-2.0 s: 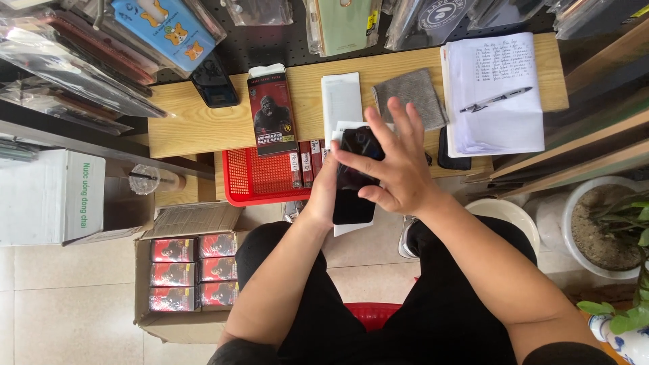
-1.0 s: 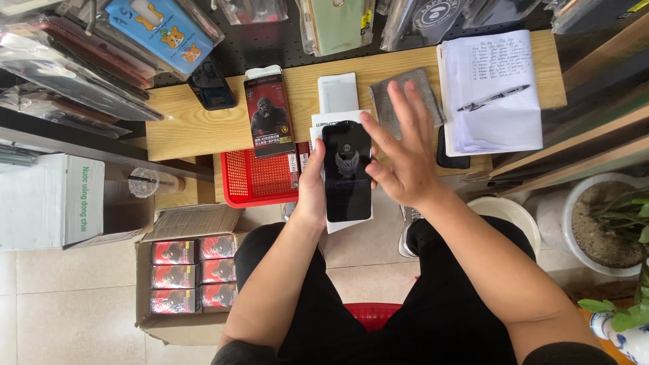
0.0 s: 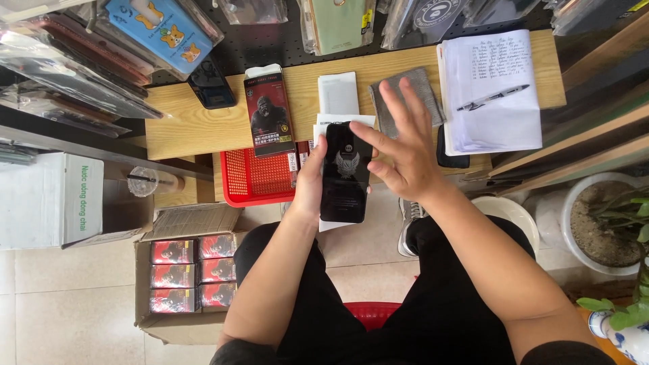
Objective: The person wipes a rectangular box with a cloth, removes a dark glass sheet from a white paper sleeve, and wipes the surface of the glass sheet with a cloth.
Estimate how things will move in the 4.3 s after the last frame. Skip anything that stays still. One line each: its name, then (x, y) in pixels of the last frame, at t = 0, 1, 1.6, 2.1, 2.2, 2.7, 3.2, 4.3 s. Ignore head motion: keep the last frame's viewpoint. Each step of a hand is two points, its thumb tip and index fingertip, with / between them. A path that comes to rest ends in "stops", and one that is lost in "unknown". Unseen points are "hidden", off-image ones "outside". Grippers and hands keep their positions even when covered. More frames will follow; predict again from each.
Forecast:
dark glass screen protector: (346, 172) (325, 160) (293, 148) (300, 143) (302, 143) (290, 143) (292, 142) (342, 162)
white paper sleeve: (321, 132) (291, 117) (259, 109) (264, 108) (265, 110) (314, 183) (315, 181) (325, 162)
left hand: (324, 133)/(364, 140) (291, 124)/(327, 118) (256, 123)/(300, 105) (263, 125)/(304, 107) (261, 126)/(304, 108) (243, 125)/(284, 106) (245, 125)/(287, 107) (332, 139)/(335, 116)
right hand: (370, 166)/(350, 125) (354, 176)/(337, 132) (348, 210)/(321, 167) (335, 228)/(310, 187) (335, 225)/(311, 185) (350, 198)/(333, 156) (351, 201)/(334, 160) (358, 212)/(330, 180)

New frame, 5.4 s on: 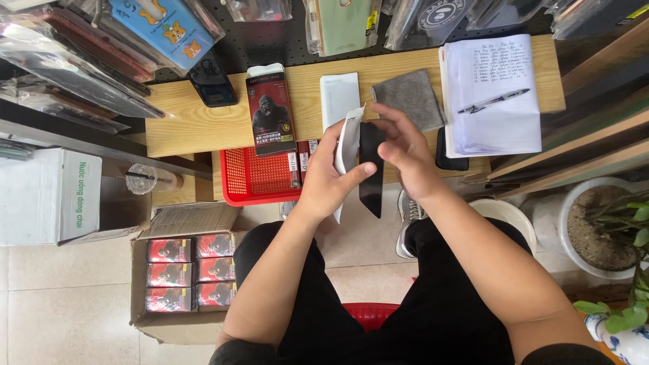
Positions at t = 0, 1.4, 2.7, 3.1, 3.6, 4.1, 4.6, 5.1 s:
dark glass screen protector: (371, 168) (390, 161) (388, 158) (386, 157) (383, 158) (382, 158) (377, 149) (348, 149)
white paper sleeve: (346, 154) (336, 148) (339, 145) (340, 145) (339, 144) (338, 143) (350, 148) (326, 173)
left hand: (376, 164)/(354, 117) (356, 141)/(352, 131) (350, 137)/(353, 138) (350, 134)/(355, 138) (349, 137)/(349, 137) (347, 138)/(351, 135) (375, 152)/(353, 114) (327, 136)/(369, 134)
right hand: (379, 147)/(377, 105) (418, 123)/(376, 106) (415, 120)/(376, 104) (411, 119)/(376, 102) (405, 120)/(376, 104) (403, 125)/(378, 104) (390, 132)/(392, 97) (384, 138)/(367, 125)

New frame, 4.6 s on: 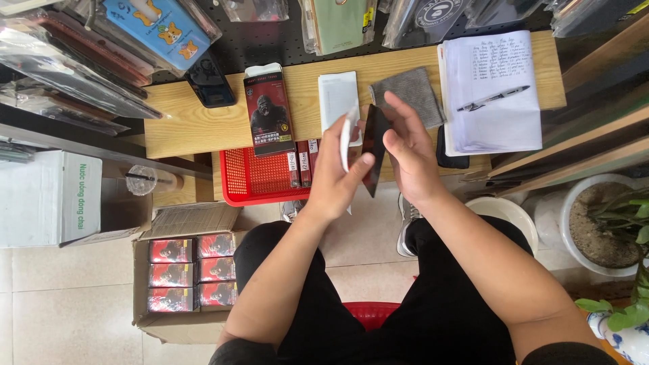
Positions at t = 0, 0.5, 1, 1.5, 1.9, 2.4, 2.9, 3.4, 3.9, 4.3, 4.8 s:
dark glass screen protector: (374, 148) (345, 149) (346, 156) (345, 155) (344, 153) (353, 148) (384, 149) (399, 144) (393, 149) (393, 145) (414, 116)
white paper sleeve: (347, 148) (322, 173) (320, 176) (320, 174) (320, 174) (331, 152) (357, 144) (364, 163) (353, 184) (352, 184) (357, 158)
left hand: (372, 152)/(349, 113) (324, 137)/(365, 133) (322, 144)/(363, 139) (322, 144)/(361, 137) (318, 142)/(361, 138) (340, 129)/(359, 127) (354, 146)/(363, 130) (367, 157)/(355, 176) (366, 159)/(369, 136) (361, 151)/(362, 150) (361, 154)/(357, 159)
right hand: (387, 132)/(389, 96) (381, 138)/(363, 124) (378, 151)/(362, 150) (378, 150)/(362, 149) (376, 144)/(361, 147) (378, 134)/(376, 107) (397, 121)/(416, 80) (414, 121)/(421, 75) (408, 121)/(405, 83) (413, 114)/(405, 83) (449, 89)/(442, 77)

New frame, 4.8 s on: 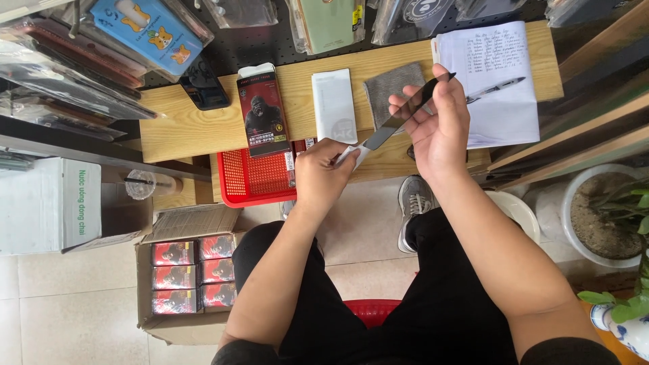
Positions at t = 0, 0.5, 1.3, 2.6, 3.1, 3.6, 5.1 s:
dark glass screen protector: (406, 113) (402, 115) (392, 123) (354, 128) hidden hidden hidden
white paper sleeve: (351, 156) (349, 156) (350, 156) (350, 182) (350, 181) (353, 181) (344, 167)
left hand: (355, 152)/(351, 157) (352, 154)/(352, 148) (356, 152)/(353, 151) (358, 139)/(355, 144) (354, 136)/(352, 145) (351, 141)/(349, 144) (351, 143)/(344, 138)
right hand: (439, 84)/(433, 72) (439, 85)/(437, 73) (421, 91)/(434, 72) (361, 155)/(356, 116) (360, 156)/(355, 134) (368, 151)/(363, 139) (350, 157)/(358, 116)

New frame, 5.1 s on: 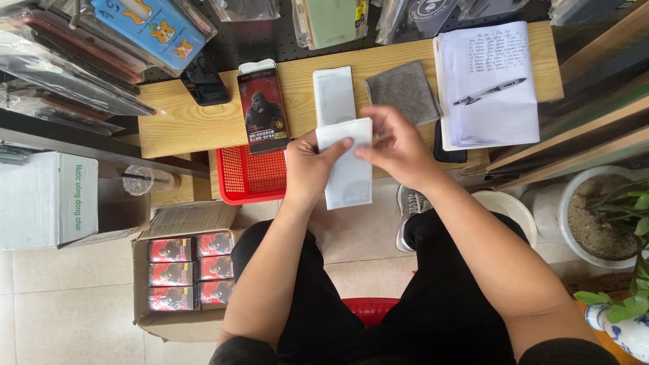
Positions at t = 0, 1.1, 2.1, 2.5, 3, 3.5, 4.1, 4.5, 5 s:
white paper sleeve: (346, 164) (365, 154) (315, 149) (297, 120) (263, 106) (262, 102) (263, 109) stops
white paper sleeve: (335, 99) (335, 99) (335, 99) (335, 99) (335, 99) (335, 99) (342, 105) (338, 122) (316, 185)
left hand: (354, 140)/(347, 135) (350, 138)/(351, 145) (276, 115)/(292, 124) (285, 124)/(262, 92) (282, 119)/(257, 106) (284, 130)/(256, 102) (298, 109)/(274, 85) (308, 121)/(305, 116) (289, 142)/(354, 136)
right hand: (352, 154)/(360, 113) (380, 114)/(377, 129) (326, 181)/(335, 194) (333, 160)/(335, 174) (336, 171)/(335, 175) (342, 138)/(359, 142) (352, 133)/(364, 137) (353, 144)/(356, 158) (342, 197)/(345, 211)

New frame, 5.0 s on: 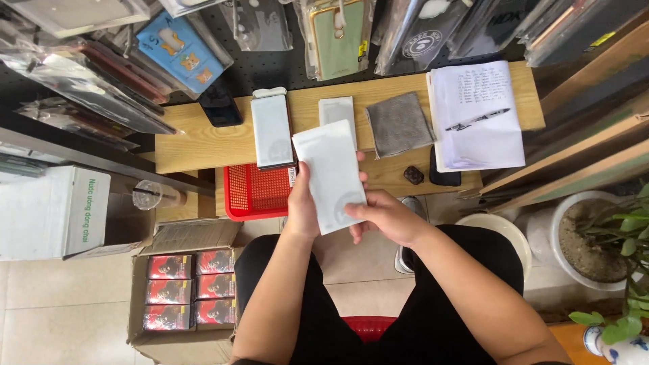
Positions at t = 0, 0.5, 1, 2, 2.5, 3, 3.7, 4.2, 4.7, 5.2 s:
white paper sleeve: (331, 177) (336, 173) (335, 174) (416, 207) (423, 222) (392, 234) (343, 167) (337, 164) (317, 154) (283, 141)
dark glass screen protector: hidden (336, 123) (329, 120) (405, 156) (448, 136) (383, 188) (366, 192) (362, 196) (344, 186) (314, 174)
left hand: (299, 155)/(357, 152) (327, 162)/(364, 162) (311, 162)/(370, 161) (388, 196)/(425, 207) (398, 227)/(437, 217) (361, 178)/(417, 188) (340, 171)/(383, 171) (338, 172)/(380, 170) (316, 156)/(364, 155) (274, 152)/(333, 151)
right hand: (345, 207)/(348, 220) (352, 206)/(350, 207) (344, 213)/(341, 216) (439, 146)/(389, 128) (503, 102)/(463, 94) (409, 139)/(379, 131) (407, 161)/(384, 128) (381, 188)/(364, 149) (359, 223)/(332, 187) (335, 267)/(307, 233)

